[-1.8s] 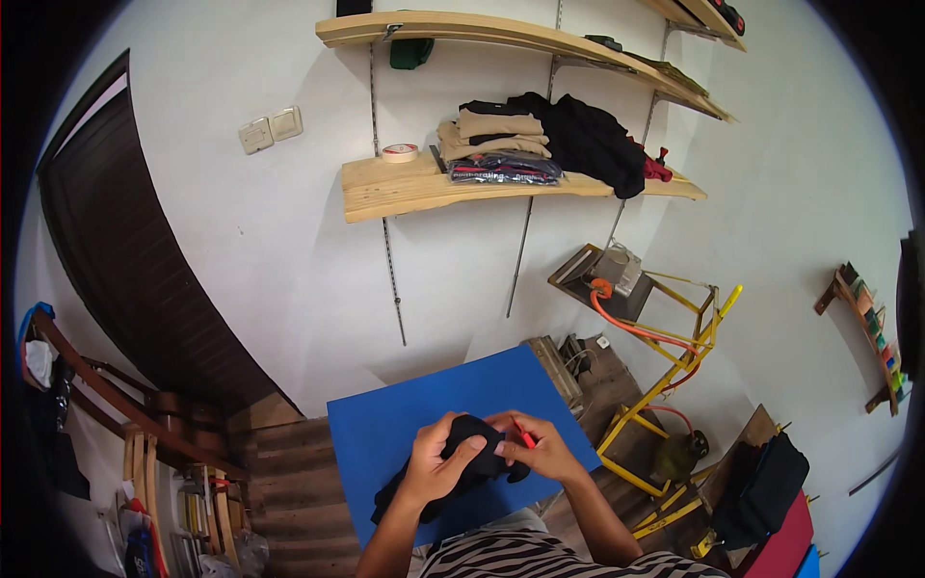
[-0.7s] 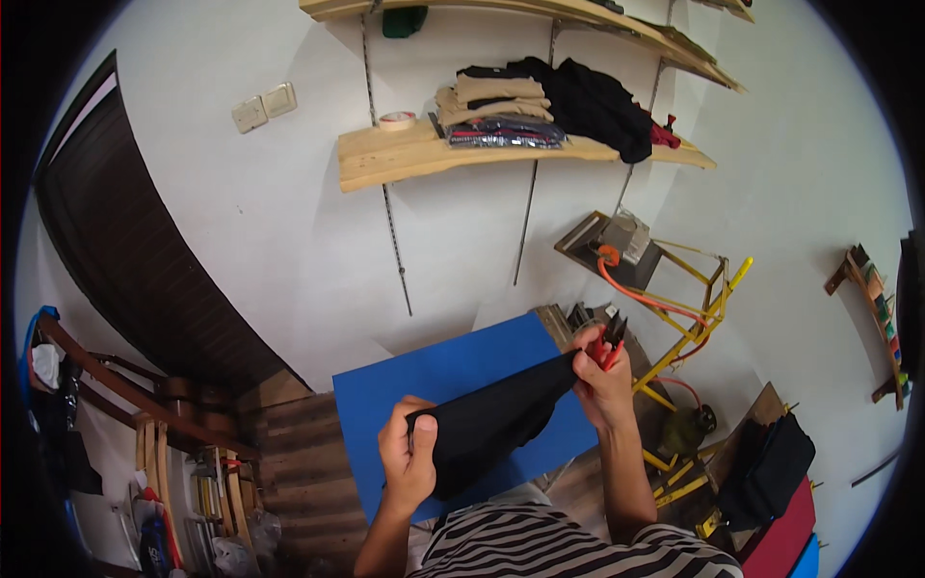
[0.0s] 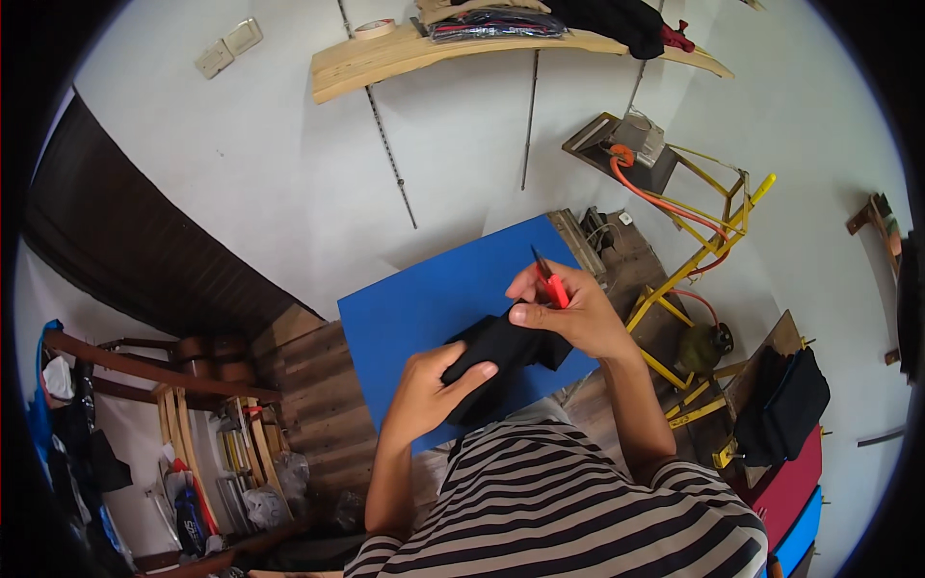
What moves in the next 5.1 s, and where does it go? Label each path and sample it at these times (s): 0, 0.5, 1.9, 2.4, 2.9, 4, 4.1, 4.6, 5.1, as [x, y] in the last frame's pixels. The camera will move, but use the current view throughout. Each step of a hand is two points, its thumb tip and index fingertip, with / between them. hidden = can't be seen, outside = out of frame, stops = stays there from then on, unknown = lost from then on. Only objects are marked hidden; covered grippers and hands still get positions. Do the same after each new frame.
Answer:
black garment: [502, 354] [497, 366] [492, 354] [481, 357] [471, 347] [464, 349] [464, 350] [468, 352] [494, 346]
red thread snips: [552, 282] [540, 284] [537, 322] [516, 331] [502, 345] [499, 333] [499, 334] [511, 325] [548, 283]
left hand: [491, 368]/[466, 373] [449, 379]/[485, 345] [450, 364]/[487, 318] [445, 366]/[483, 325] [435, 353]/[484, 315] [428, 348]/[472, 318] [429, 348]/[474, 319] [423, 352]/[471, 316] [452, 361]/[480, 338]
right hand: [511, 319]/[514, 298] [506, 305]/[516, 292] [526, 330]/[547, 323] [507, 337]/[528, 326] [495, 354]/[508, 333] [492, 342]/[506, 324] [492, 342]/[506, 324] [499, 329]/[511, 316] [520, 290]/[526, 298]

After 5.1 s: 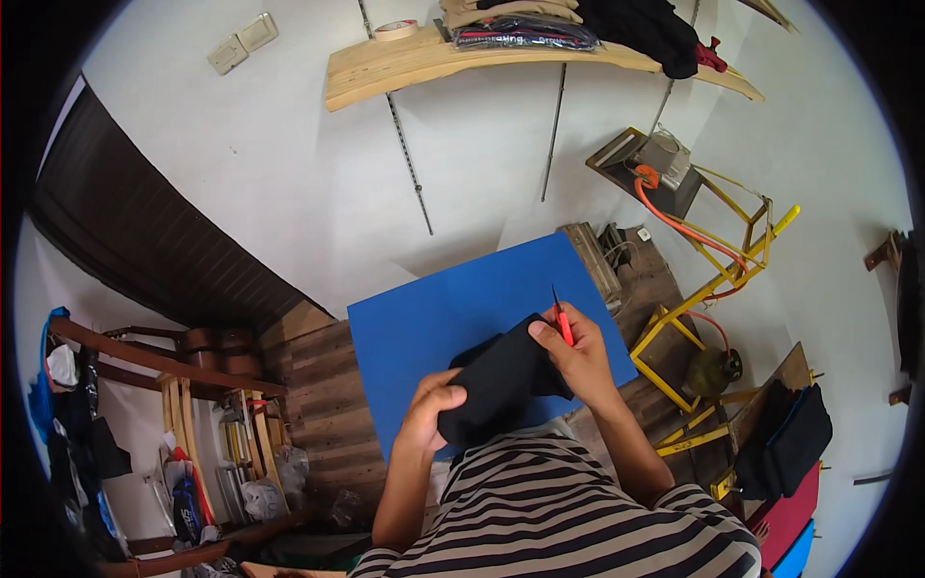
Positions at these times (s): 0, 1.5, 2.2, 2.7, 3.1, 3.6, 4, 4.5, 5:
black garment: [502, 381] [580, 349] [580, 362] [569, 362] [575, 353] [575, 351] [577, 351] [585, 351] [598, 344]
red thread snips: [562, 321] [610, 323] [634, 283] [632, 278] [613, 313] [614, 332] [605, 345] [608, 356] [620, 366]
left hand: [458, 395]/[488, 369] [572, 350]/[590, 320] [554, 351]/[579, 317] [538, 387]/[557, 344] [550, 370]/[568, 324] [568, 366]/[580, 320] [571, 364]/[589, 326] [582, 362]/[601, 334] [588, 361]/[608, 338]
right hand: [533, 327]/[538, 334] [597, 332]/[616, 321] [621, 289]/[615, 289] [611, 279]/[616, 291] [609, 324]/[616, 307] [604, 331]/[615, 325] [593, 352]/[608, 335] [596, 365]/[608, 350] [609, 372]/[617, 356]

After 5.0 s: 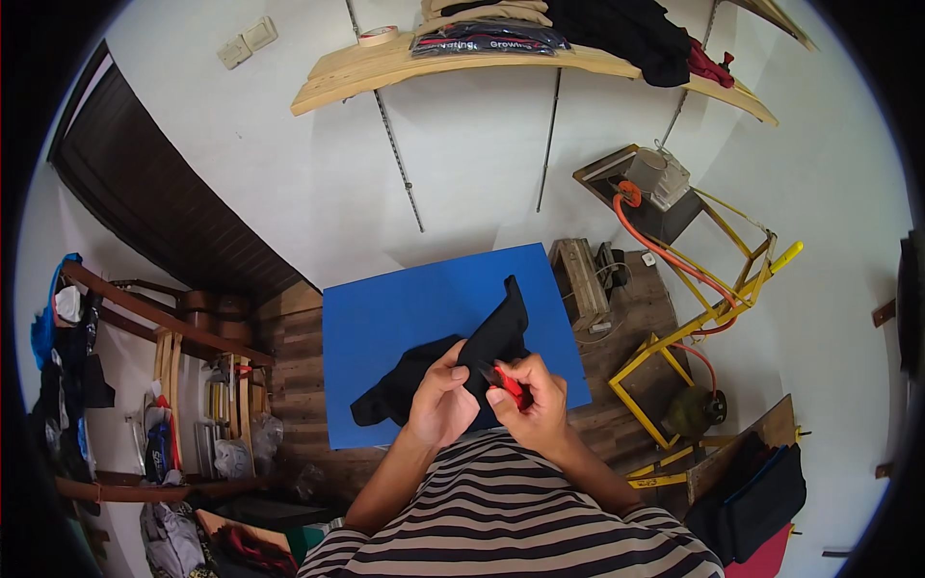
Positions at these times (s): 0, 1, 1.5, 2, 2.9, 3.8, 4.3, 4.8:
black garment: [474, 354] [418, 380] [450, 382] [448, 361] [419, 399] [426, 395] [433, 376] [452, 352]
red thread snips: [506, 383] [514, 367] [541, 317] [584, 283] [481, 355] [493, 367] [490, 359] [487, 357]
left hand: [458, 369]/[489, 351] [484, 352]/[478, 359] [434, 359]/[441, 361] [413, 302]/[411, 292] [435, 296]/[438, 303] [469, 305]/[469, 308] [463, 287]/[463, 283] [460, 254]/[450, 253]
right hand: [489, 387]/[506, 373] [496, 370]/[509, 363] [520, 328]/[519, 327] [549, 288]/[563, 290] [465, 376]/[481, 341] [483, 373]/[500, 351] [482, 371]/[493, 346] [475, 360]/[492, 342]

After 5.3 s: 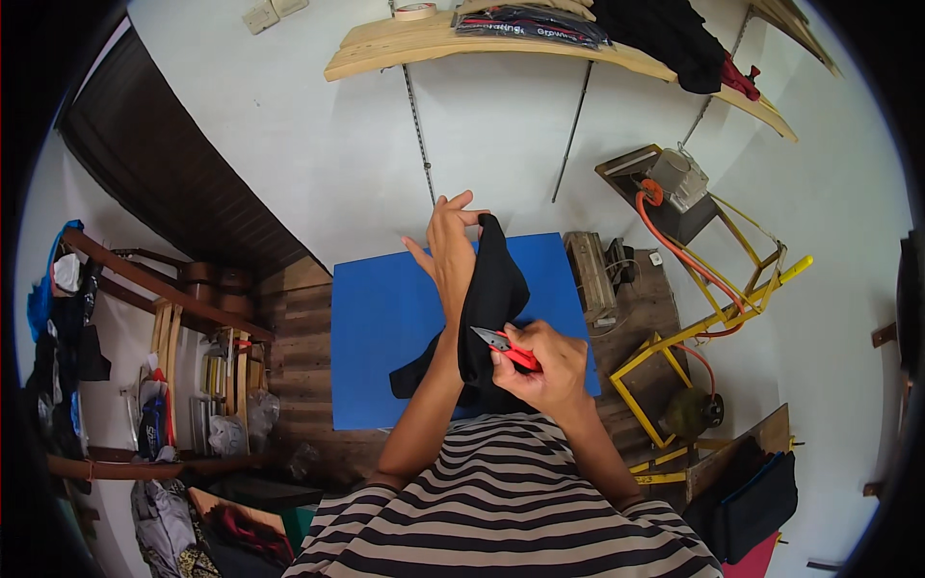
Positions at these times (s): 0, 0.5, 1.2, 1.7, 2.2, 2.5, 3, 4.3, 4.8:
black garment: [487, 318] [475, 320] [472, 319] [482, 333] [539, 286] [510, 297] [435, 299] [436, 306] [421, 312]
red thread snips: [507, 348] [486, 360] [520, 361] [580, 314] [661, 196] [747, 186] [790, 182] [464, 349] [465, 330]
left hand: [487, 224]/[483, 220] [467, 219]/[462, 213] [465, 211]/[456, 209] [452, 246]/[445, 245] [478, 338]/[468, 295] [403, 324]/[398, 310] [324, 295]/[323, 286] [428, 353]/[432, 339] [420, 355]/[418, 352]
right hand: [498, 350]/[520, 339] [478, 364]/[493, 343] [466, 386]/[503, 337] [558, 296]/[565, 304] [663, 174]/[627, 186] [745, 161]/[716, 164] [789, 148]/[768, 138] [440, 358]/[447, 350] [436, 337]/[445, 340]

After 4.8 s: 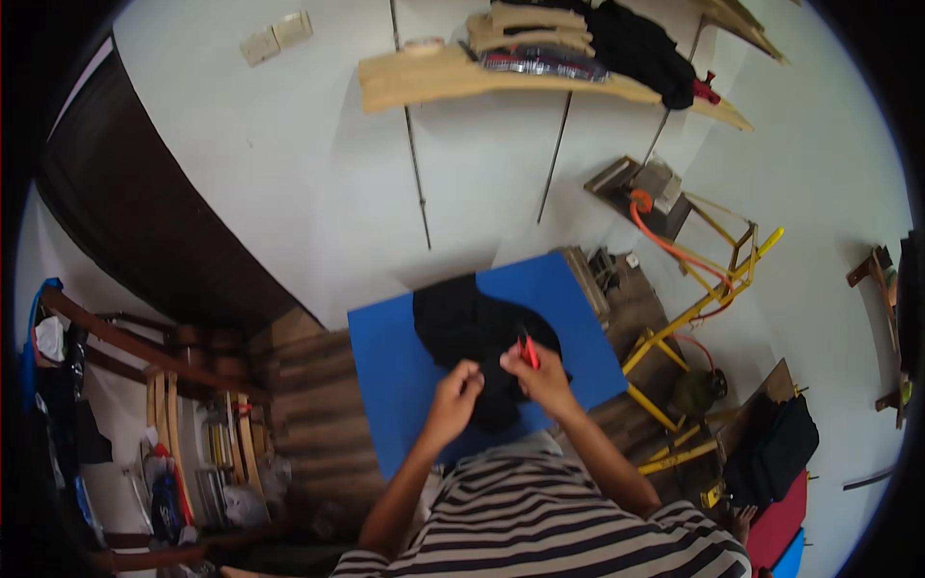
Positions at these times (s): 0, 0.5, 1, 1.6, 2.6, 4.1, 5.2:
black garment: [481, 340] [485, 345] [474, 353] [553, 428] [543, 347] [509, 363] [501, 362]
red thread snips: [529, 348] [551, 330] [560, 341] [641, 343] [747, 247] hidden [546, 376]
left hand: [485, 382]/[482, 379] [494, 405]/[480, 391] [402, 353]/[417, 333] [514, 500]/[530, 462] [409, 313]/[417, 303] [456, 358]/[431, 353] [441, 298]/[426, 300]
right hand: [504, 360]/[509, 362] [529, 335]/[523, 325] [542, 349]/[529, 332] [625, 371]/[627, 372] [735, 243]/[737, 240] [627, 306]/[615, 299] [539, 378]/[537, 380]

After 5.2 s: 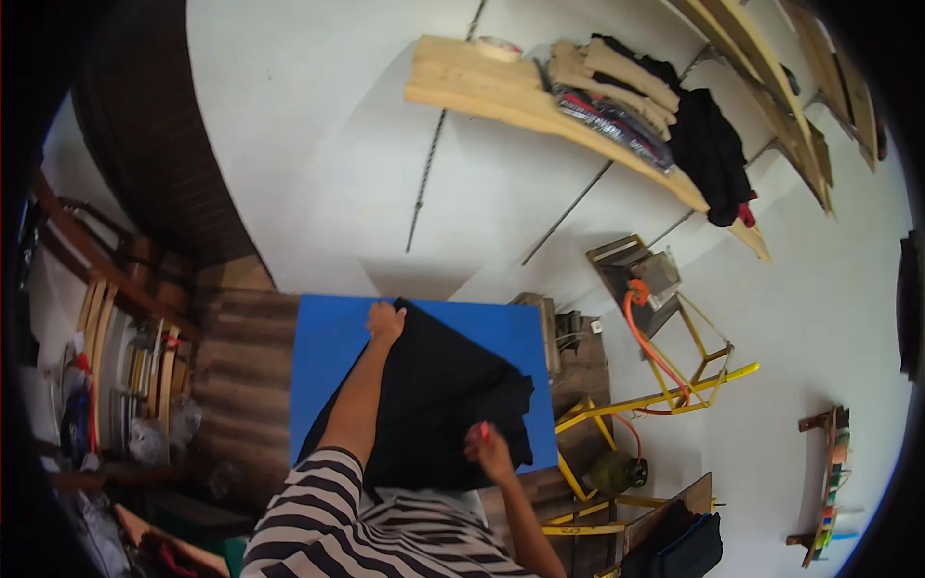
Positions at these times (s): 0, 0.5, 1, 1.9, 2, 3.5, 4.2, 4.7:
black garment: [441, 397] [435, 404] [476, 436] [521, 440] [522, 440] [538, 474] [543, 484] [529, 488]
red thread snips: [483, 432] [527, 444] [509, 375] [559, 391] [563, 393] [580, 446] [594, 463] [580, 460]
left hand: [403, 312]/[386, 308] [407, 314]/[395, 317] [475, 374]/[469, 373] [511, 412]/[513, 406] [508, 409]/[512, 405] [535, 440]/[519, 451] [542, 446]/[537, 458] [523, 464]/[527, 455]
right hand: [475, 433]/[473, 432] [514, 445]/[511, 441] [495, 381]/[494, 374] [540, 392]/[543, 389] [544, 394]/[548, 390] [560, 450]/[561, 444] [569, 467]/[582, 446] [557, 461]/[561, 459]

